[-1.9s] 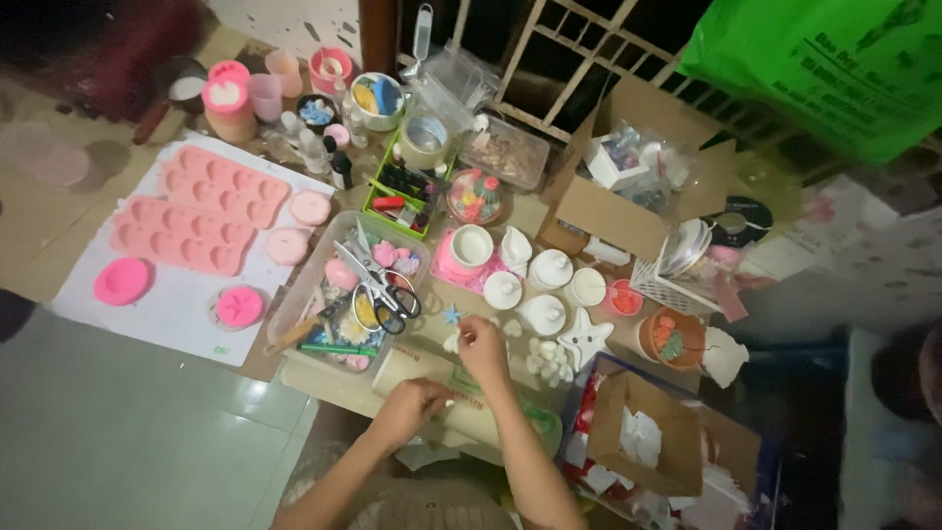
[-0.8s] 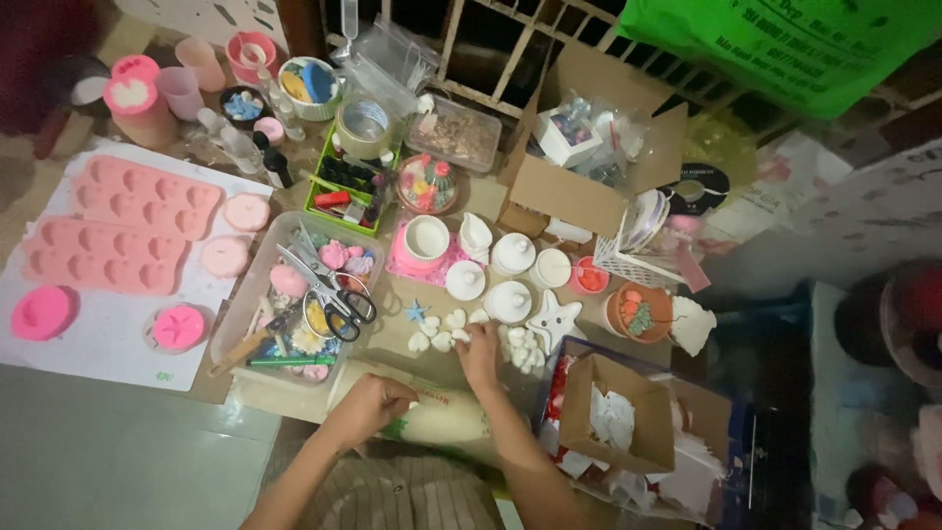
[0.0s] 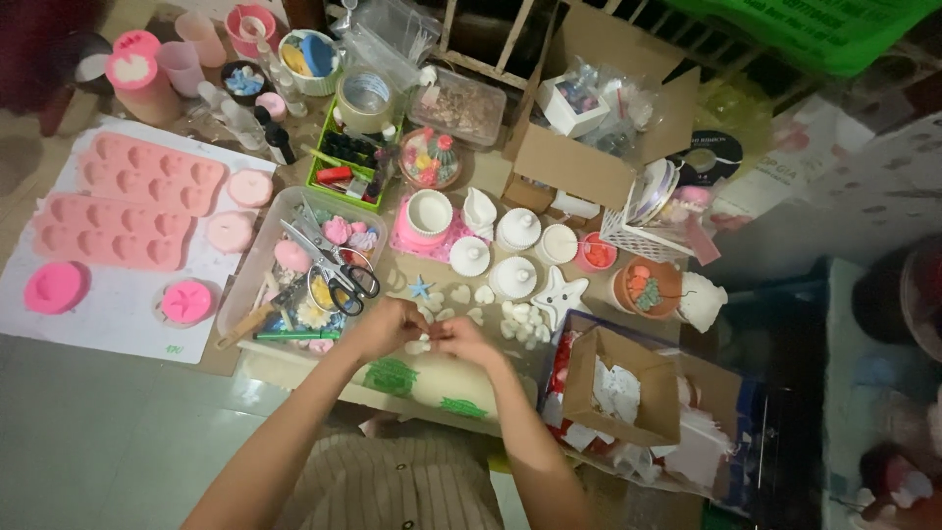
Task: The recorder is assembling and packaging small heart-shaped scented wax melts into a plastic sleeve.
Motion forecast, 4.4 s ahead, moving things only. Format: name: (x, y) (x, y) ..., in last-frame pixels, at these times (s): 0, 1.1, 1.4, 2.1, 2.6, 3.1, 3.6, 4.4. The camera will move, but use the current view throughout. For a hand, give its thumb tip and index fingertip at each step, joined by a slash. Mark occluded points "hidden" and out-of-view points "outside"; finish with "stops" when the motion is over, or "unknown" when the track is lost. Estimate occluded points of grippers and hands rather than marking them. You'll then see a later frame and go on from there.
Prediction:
black-handled scissors: (328, 269) (328, 269) (328, 269) (328, 269) (326, 274) (456, 369) (460, 421) (465, 421)
left hand: (416, 336)/(426, 329) (419, 321)/(423, 318) (417, 327)/(422, 309) (412, 356)/(415, 335) (415, 352)/(420, 335) (418, 354)/(423, 344) (423, 351)/(425, 346) (422, 337)/(425, 330)
right hand: (433, 347)/(424, 338) (405, 354)/(426, 318) (406, 353)/(411, 330) (412, 363)/(418, 348) (349, 286)/(351, 280) (458, 372)/(457, 348) (485, 435)/(453, 468) (477, 454)/(493, 428)

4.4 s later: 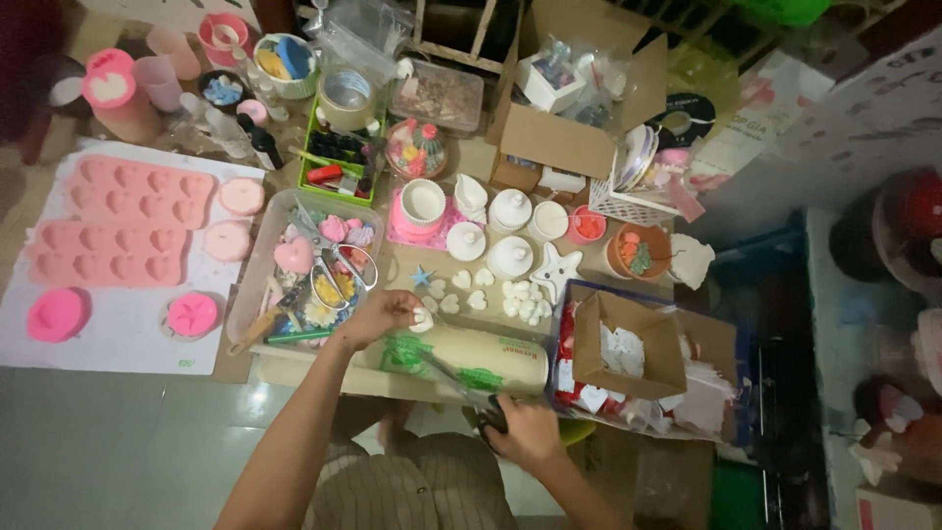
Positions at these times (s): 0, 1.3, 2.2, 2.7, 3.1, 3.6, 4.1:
black-handled scissors: (471, 396) (400, 320) (334, 238) stops
white heart-shaped wax melt: (421, 319) (375, 230) (424, 216) (498, 287) (527, 370) (523, 415) (514, 340)
left hand: (420, 319)/(423, 313) (367, 236)/(368, 224) (405, 214)/(412, 209) (481, 273)/(493, 271) (520, 365)/(528, 354) (524, 384)/(546, 406) (504, 344)/(509, 323)
right hand: (485, 427)/(499, 401) (416, 352)/(433, 327) (444, 230)/(441, 246) (504, 280)/(504, 265) (515, 344)/(531, 315) (537, 399)/(554, 380) (544, 366)/(543, 351)

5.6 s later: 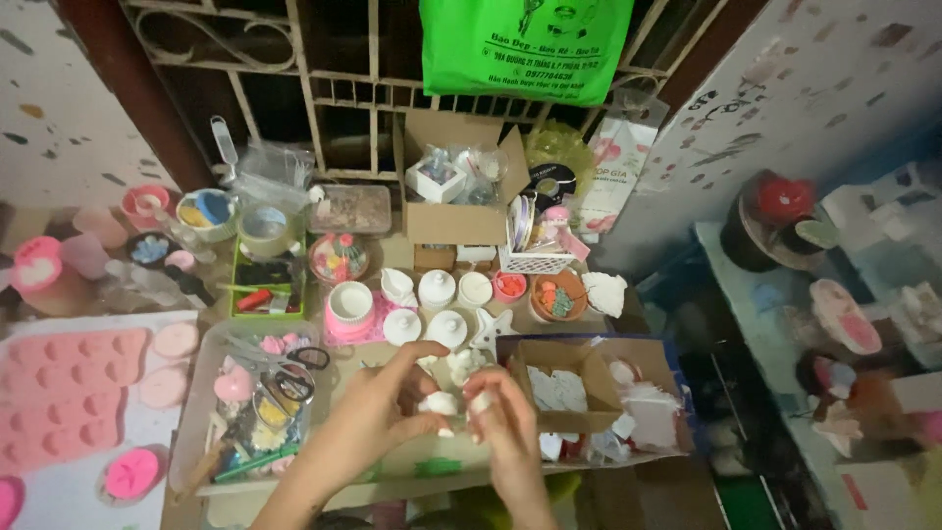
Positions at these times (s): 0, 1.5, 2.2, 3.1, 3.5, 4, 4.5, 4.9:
roll of plastic wrap: (419, 453) (419, 453) (419, 453) (419, 453) (386, 427) (388, 450) stops
white heart-shaped wax melt: (439, 403) (452, 412) (404, 399) (459, 360) hidden hidden hidden hidden
left hand: (444, 428)/(443, 351) (450, 428)/(453, 358) (410, 409)/(410, 383) (294, 450)/(288, 440) (356, 460)/(346, 407) (371, 490)/(377, 435) (370, 496)/(379, 435) (396, 466)/(399, 432)
right hand: (481, 407)/(472, 392) (470, 376)/(466, 379) (409, 428)/(410, 410) (466, 358)/(471, 347) (435, 411)/(442, 395) (433, 460)/(435, 439) (437, 449)/(433, 445) (433, 437)/(429, 431)

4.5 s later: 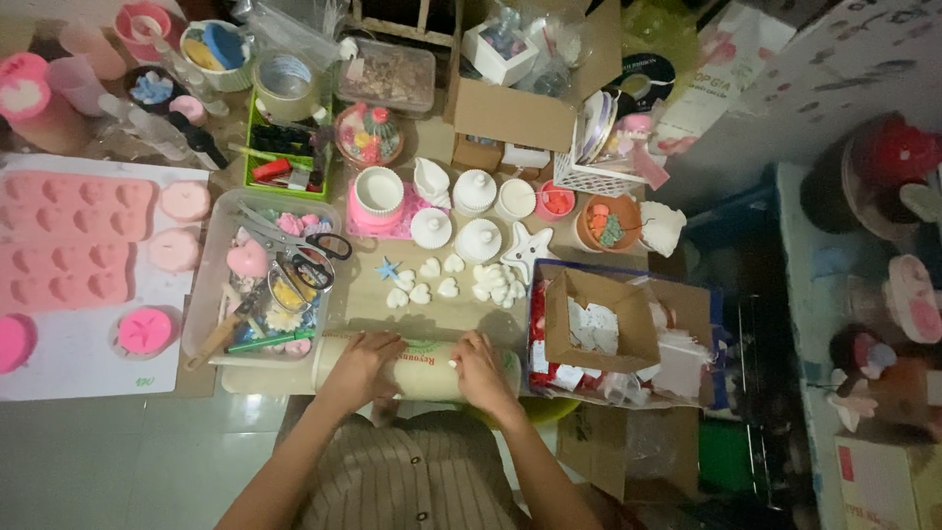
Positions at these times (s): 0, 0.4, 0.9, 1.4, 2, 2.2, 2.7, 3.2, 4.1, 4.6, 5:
left hand: (391, 397)/(404, 341) (419, 374)/(425, 342) (434, 370)/(440, 355) (439, 391)/(439, 382) (399, 426)/(420, 350) (403, 423)/(422, 357) (413, 415)/(417, 352) (408, 419)/(417, 353) (407, 411)/(410, 346) (412, 406)/(408, 341) (412, 401)/(411, 340)
right hand: (461, 363)/(458, 358) (459, 351)/(455, 345) (455, 362)/(452, 357) (455, 386)/(450, 376) (493, 414)/(507, 397) (501, 415)/(519, 407) (496, 356)/(493, 350) (486, 322)/(491, 330) (491, 313)/(489, 312) (499, 310)/(499, 305) (498, 318)/(499, 316)

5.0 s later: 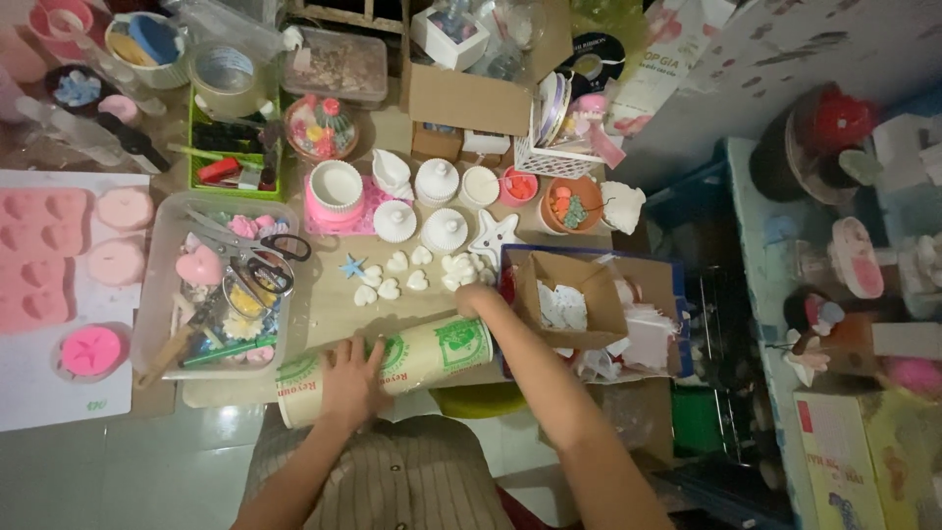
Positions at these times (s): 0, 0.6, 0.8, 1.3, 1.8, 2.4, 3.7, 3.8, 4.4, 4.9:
white heart-shaped wax melt: (417, 280) (417, 280) (417, 280) (417, 280) (413, 276) (409, 278) (431, 303) stops
left hand: (386, 399)/(381, 337) (386, 396)/(371, 329) (383, 392)/(369, 331) (442, 339)/(421, 287) (448, 331)/(448, 322) (429, 296)/(432, 287) (424, 278)/(427, 277) (425, 278)/(428, 277) (421, 276)/(425, 275) (422, 286)/(423, 281)
right hand: (469, 310)/(471, 308) (459, 299)/(451, 293) (454, 297)/(446, 295) (462, 299)/(455, 291) (423, 285)/(415, 264) (410, 285)/(413, 270) (448, 306)/(430, 297) (441, 314)/(427, 297) (436, 315)/(431, 277) (436, 315)/(431, 299)

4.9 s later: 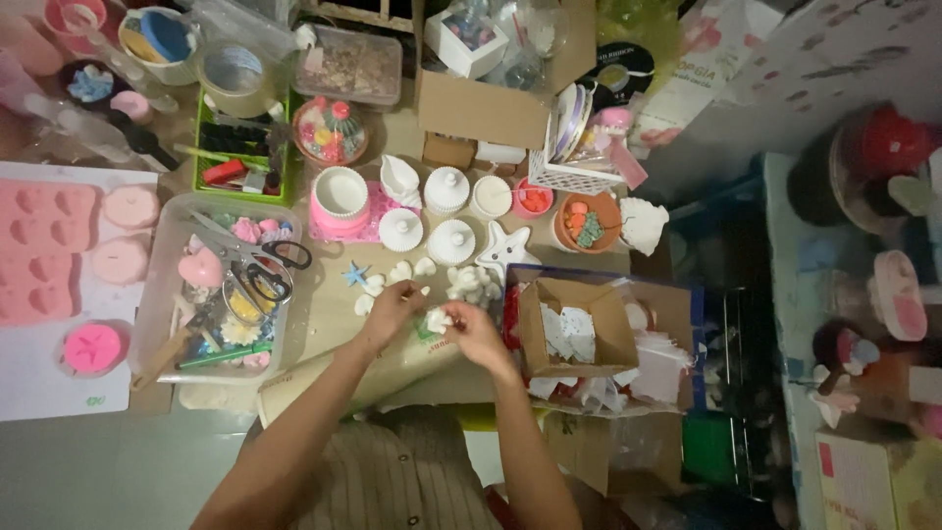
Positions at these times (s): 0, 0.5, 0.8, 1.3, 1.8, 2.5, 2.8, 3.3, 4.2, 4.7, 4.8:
black-handled scissors: (256, 249) (256, 249) (256, 249) (245, 258) (469, 401) (462, 415) (462, 394) (459, 403) (620, 368) stops
white heart-shaped wax melt: (437, 319) (436, 327) (432, 323) (432, 310) (440, 321) (437, 313) (434, 313) (435, 317) (447, 280) (478, 312) (477, 314)
left hand: (426, 302)/(427, 296) (439, 335)/(438, 319) (430, 330)/(433, 313) (436, 319)/(438, 305) (436, 319)/(442, 310) (431, 312)/(434, 303) (428, 309)/(429, 303) (430, 316)/(435, 306) (434, 273)/(441, 269) (460, 311)/(469, 292) (459, 317)/(467, 298)
right hand: (440, 332)/(435, 315) (442, 336)/(442, 333) (440, 307)/(450, 300) (274, 277)/(277, 258) (489, 426)/(460, 433) (501, 423)/(430, 448) (484, 406)/(444, 430) (455, 441)/(488, 408) (619, 389)/(640, 381) (511, 350)/(509, 322) (490, 351)/(490, 334)

